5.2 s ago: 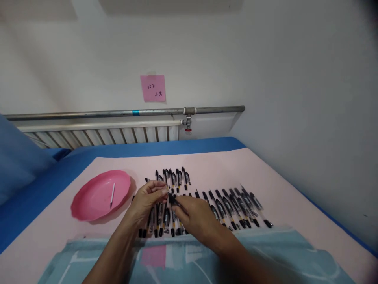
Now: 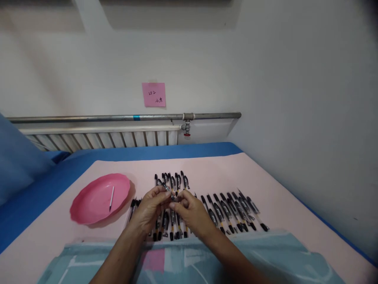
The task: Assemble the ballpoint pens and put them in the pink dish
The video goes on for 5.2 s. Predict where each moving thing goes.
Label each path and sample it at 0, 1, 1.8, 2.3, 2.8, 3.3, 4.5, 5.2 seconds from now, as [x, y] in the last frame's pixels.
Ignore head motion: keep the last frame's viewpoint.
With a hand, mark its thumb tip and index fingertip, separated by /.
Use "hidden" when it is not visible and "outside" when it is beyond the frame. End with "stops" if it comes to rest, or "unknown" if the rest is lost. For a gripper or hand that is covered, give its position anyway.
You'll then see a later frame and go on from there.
black and clear pen barrel: [176, 197] [156, 184] [103, 204] [107, 201] stops
clear pen cap with black clip: [167, 189] [145, 174] [126, 183] [116, 188] stops
black and clear pen barrel: [157, 182] [157, 182] [157, 182] [157, 182] [149, 178] [200, 185] [187, 186] [190, 192]
thin black ink refill: hidden hidden hidden hidden hidden [156, 185] [152, 182] [170, 172]
left hand: [171, 192]/[167, 191] [152, 179]/[153, 180] [134, 179]/[135, 176] [153, 187]/[152, 184] [150, 182]/[149, 178] [184, 196]/[184, 193] [154, 188]/[152, 189] [173, 178]/[172, 172]
right hand: [173, 204]/[177, 204] [172, 201]/[173, 192] [176, 202]/[172, 197] [177, 202]/[172, 199] [175, 203]/[171, 200] [198, 180]/[194, 184] [187, 185]/[187, 193] [181, 197]/[177, 201]

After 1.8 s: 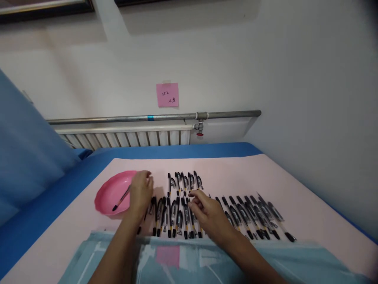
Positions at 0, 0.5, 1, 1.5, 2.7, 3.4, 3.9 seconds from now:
clear pen cap with black clip: [143, 180] [133, 184] stops
black and clear pen barrel: [169, 184] [169, 184] [166, 176] [220, 186] [208, 185] [214, 191] [214, 197]
thin black ink refill: hidden hidden hidden [170, 183] [166, 181] [186, 171] [179, 176]
left hand: [150, 177]/[151, 174] [167, 185]/[165, 183] [164, 181]/[163, 177] [199, 196]/[199, 193] [167, 186]/[166, 188] [188, 177]/[187, 172] [184, 182]/[180, 177]
right hand: [191, 202]/[187, 196] [192, 202]/[187, 198] [190, 203]/[186, 200] [214, 181]/[210, 185] [203, 185]/[203, 193] [196, 197]/[193, 200] [193, 202]/[189, 205]

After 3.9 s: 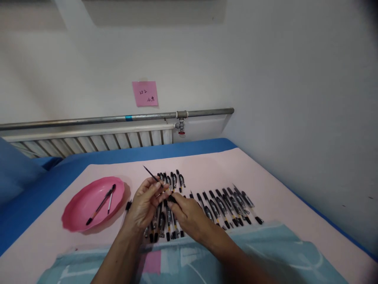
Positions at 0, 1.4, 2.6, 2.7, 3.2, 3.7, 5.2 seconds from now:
black and clear pen barrel: [173, 200] [173, 202] [173, 203] [172, 202] [184, 194] [183, 190] [176, 199]
left hand: [161, 183]/[158, 178] [160, 185]/[158, 182] [162, 185]/[159, 183] [163, 187]/[162, 185] [144, 180]/[145, 179] [154, 185]/[155, 187] [169, 192]/[168, 189]
right hand: [171, 202]/[168, 205] [170, 203]/[168, 208] [170, 204]/[167, 206] [170, 204]/[167, 206] [175, 192]/[176, 200] [177, 189]/[177, 200] [172, 200]/[171, 206]

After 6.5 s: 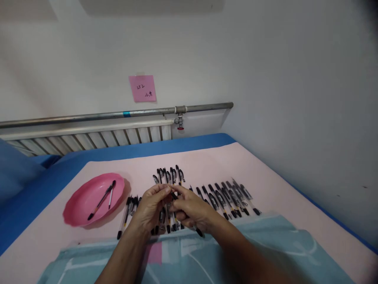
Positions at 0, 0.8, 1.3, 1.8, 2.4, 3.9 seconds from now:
black and clear pen barrel: [185, 214] [178, 198] [174, 202] [170, 196] [166, 195] [165, 197]
left hand: [170, 188]/[170, 188] [174, 189]/[171, 190] [160, 182]/[155, 183] [152, 179]/[151, 179] [149, 177]/[152, 175] [151, 180]/[150, 180]
right hand: [174, 209]/[167, 188] [174, 201]/[168, 188] [174, 201]/[170, 186] [171, 197]/[169, 199] [168, 195]/[168, 199] [167, 199]/[167, 201]

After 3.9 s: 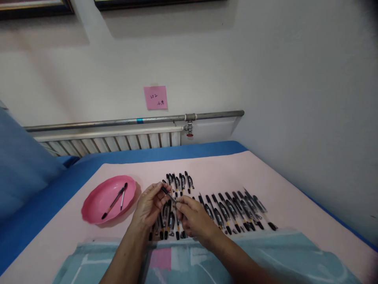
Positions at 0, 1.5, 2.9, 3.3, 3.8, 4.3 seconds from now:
black and clear pen barrel: [175, 202] [196, 185] [176, 198] [181, 198] [120, 179] [102, 215]
clear pen cap with black clip: hidden [166, 184] [161, 181] [169, 183] [120, 169] hidden
left hand: [162, 184]/[162, 184] [166, 186]/[167, 185] [162, 183]/[162, 182] [171, 184]/[170, 186] [124, 175]/[122, 170] [118, 183]/[113, 179]
right hand: [177, 204]/[177, 207] [195, 187]/[195, 187] [180, 202]/[179, 207] [183, 201]/[181, 206] [178, 202]/[175, 198] [182, 203]/[177, 201]

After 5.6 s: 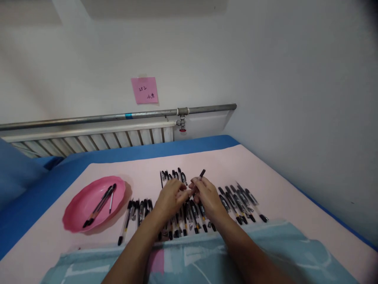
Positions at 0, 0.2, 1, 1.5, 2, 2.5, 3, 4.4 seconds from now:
black and clear pen barrel: [197, 181] [196, 180] [179, 198] [169, 200] [168, 201] [183, 188] [190, 188] [173, 199]
thin black ink refill: [161, 181] [161, 178] [155, 172] [151, 175] [151, 177] [178, 171] [185, 179] hidden
left hand: [186, 188]/[185, 190] [163, 180]/[161, 183] [155, 176]/[157, 172] [156, 182]/[155, 176] [159, 183]/[156, 179] [159, 186]/[160, 183] [166, 186]/[166, 188] [162, 184]/[163, 182]
right hand: [194, 178]/[192, 183] [194, 178]/[192, 184] [175, 200]/[178, 207] [169, 207]/[175, 214] [169, 208]/[174, 214] [179, 191]/[178, 197] [184, 188]/[184, 195] [173, 202]/[174, 208]

